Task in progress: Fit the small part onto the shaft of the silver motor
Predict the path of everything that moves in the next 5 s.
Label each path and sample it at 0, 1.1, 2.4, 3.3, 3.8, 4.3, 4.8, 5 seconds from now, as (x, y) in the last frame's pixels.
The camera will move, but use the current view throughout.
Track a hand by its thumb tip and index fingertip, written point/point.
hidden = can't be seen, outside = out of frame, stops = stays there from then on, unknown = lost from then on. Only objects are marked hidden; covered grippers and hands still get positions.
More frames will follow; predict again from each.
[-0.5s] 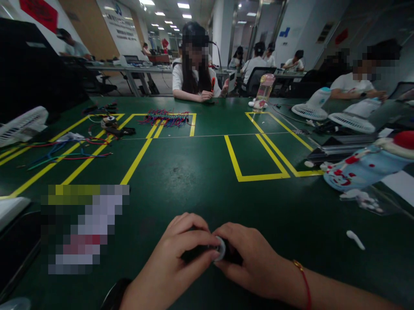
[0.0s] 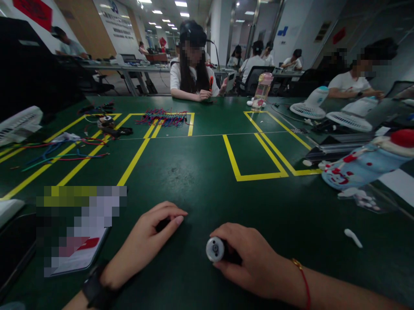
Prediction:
silver cylindrical motor: (218, 251) (218, 250) (220, 250) (219, 249) (220, 233) (219, 238) (220, 242) (219, 243)
small metal gear: (215, 248) (207, 244) (199, 249) (199, 249) (218, 229) (216, 236) (204, 246) (202, 247)
left hand: (183, 218)/(189, 217) (201, 244)/(211, 239) (190, 251)/(197, 237) (191, 231)/(197, 226) (183, 219)/(188, 220) (212, 236)/(220, 236) (199, 246)/(202, 249) (200, 246)/(204, 247)
right hand: (220, 267)/(211, 245) (219, 267)/(213, 248) (223, 266)/(213, 246) (223, 267)/(213, 247) (221, 248)/(214, 230) (219, 252)/(213, 238) (222, 259)/(212, 240) (221, 259)/(213, 240)

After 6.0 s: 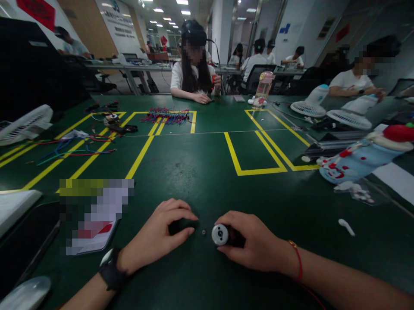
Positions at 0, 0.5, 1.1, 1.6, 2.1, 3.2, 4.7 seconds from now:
silver cylindrical motor: (223, 235) (221, 235) (223, 235) (221, 235) (221, 235) (230, 228) (222, 238)
small metal gear: (204, 232) (204, 225) (218, 231) (219, 232) (219, 232) (198, 241) (219, 235)
left hand: (193, 227)/(198, 221) (200, 228)/(207, 227) (214, 234)/(221, 234) (182, 202)/(187, 204) (207, 234)/(213, 218) (195, 240)/(204, 236) (215, 241)/(224, 232)
right hand: (224, 250)/(216, 231) (222, 249)/(215, 232) (221, 249)/(216, 233) (223, 250)/(216, 231) (223, 249)/(216, 232) (233, 241)/(224, 227) (223, 250)/(216, 236)

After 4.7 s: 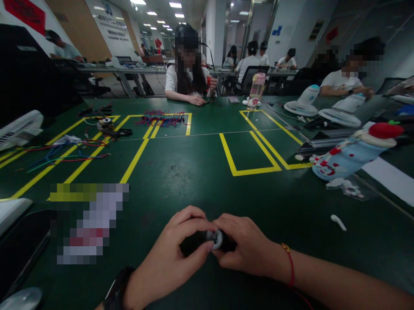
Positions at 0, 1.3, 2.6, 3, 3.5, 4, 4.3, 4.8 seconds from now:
silver cylindrical motor: (217, 239) (220, 235) (222, 233) (218, 236) stops
small metal gear: (214, 236) (200, 234) (198, 239) (207, 234) (214, 234) stops
left hand: (209, 242)/(218, 233) (195, 234)/(201, 235) (196, 242)/(202, 235) (201, 236)/(210, 231) (211, 237)/(221, 233) (177, 201)/(183, 201) (186, 212)/(192, 207) (205, 234)/(213, 232)

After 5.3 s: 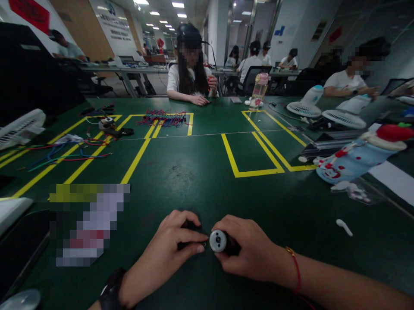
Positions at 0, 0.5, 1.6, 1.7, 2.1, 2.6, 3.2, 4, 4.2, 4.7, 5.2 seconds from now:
small metal gear: (205, 244) (204, 245) (219, 242) (218, 242) (216, 242) (216, 242) (204, 239) (203, 246) (203, 246) (208, 239) (216, 245)
left hand: (204, 246)/(213, 240) (181, 213)/(186, 210) (216, 243)/(223, 243) (215, 246)/(226, 241) (180, 206)/(186, 204) (196, 232)/(201, 215) (200, 240)/(207, 238) (201, 254)/(200, 244) (184, 236)/(188, 238) (205, 240)/(212, 242) (216, 246)/(226, 244)
right hand: (222, 256)/(214, 239) (223, 256)/(215, 238) (219, 257)/(214, 244) (219, 257)/(214, 244) (219, 265)/(210, 233) (217, 261)/(212, 240) (219, 259)/(212, 239) (222, 259)/(214, 240) (227, 258)/(217, 242) (222, 258)/(213, 243) (217, 260)/(213, 247)

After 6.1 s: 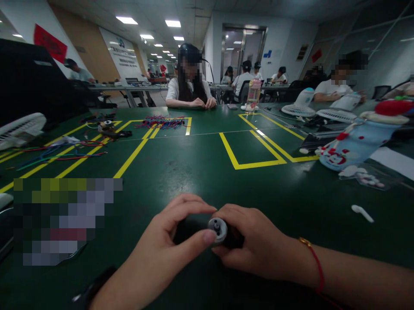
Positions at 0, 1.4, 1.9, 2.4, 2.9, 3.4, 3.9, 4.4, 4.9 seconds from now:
small metal gear: (217, 226) (217, 226) (214, 221) (218, 223) (218, 223) (220, 224) (205, 236) stops
left hand: (210, 227)/(215, 212) (188, 219)/(192, 210) (207, 223)/(215, 221) (204, 219)/(214, 212) (173, 193)/(176, 191) (215, 224)/(222, 223) (200, 236)/(203, 236) (178, 197)/(179, 196) (201, 243)/(206, 236)

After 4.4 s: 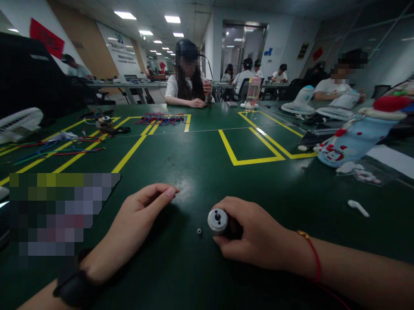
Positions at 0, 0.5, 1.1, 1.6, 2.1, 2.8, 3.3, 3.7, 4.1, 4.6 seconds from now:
small metal gear: (199, 231) (200, 231) (215, 218) (215, 215) (215, 215) (202, 229) (200, 230) (202, 229) (214, 215) hidden
left hand: (175, 191)/(177, 190) (198, 236)/(202, 229) (208, 220)/(226, 216) (193, 205)/(202, 198) (187, 199)/(188, 189) (196, 229)/(204, 228) (193, 219)/(203, 211) (196, 228)/(201, 230) (200, 220)/(211, 214) (208, 220)/(218, 217)

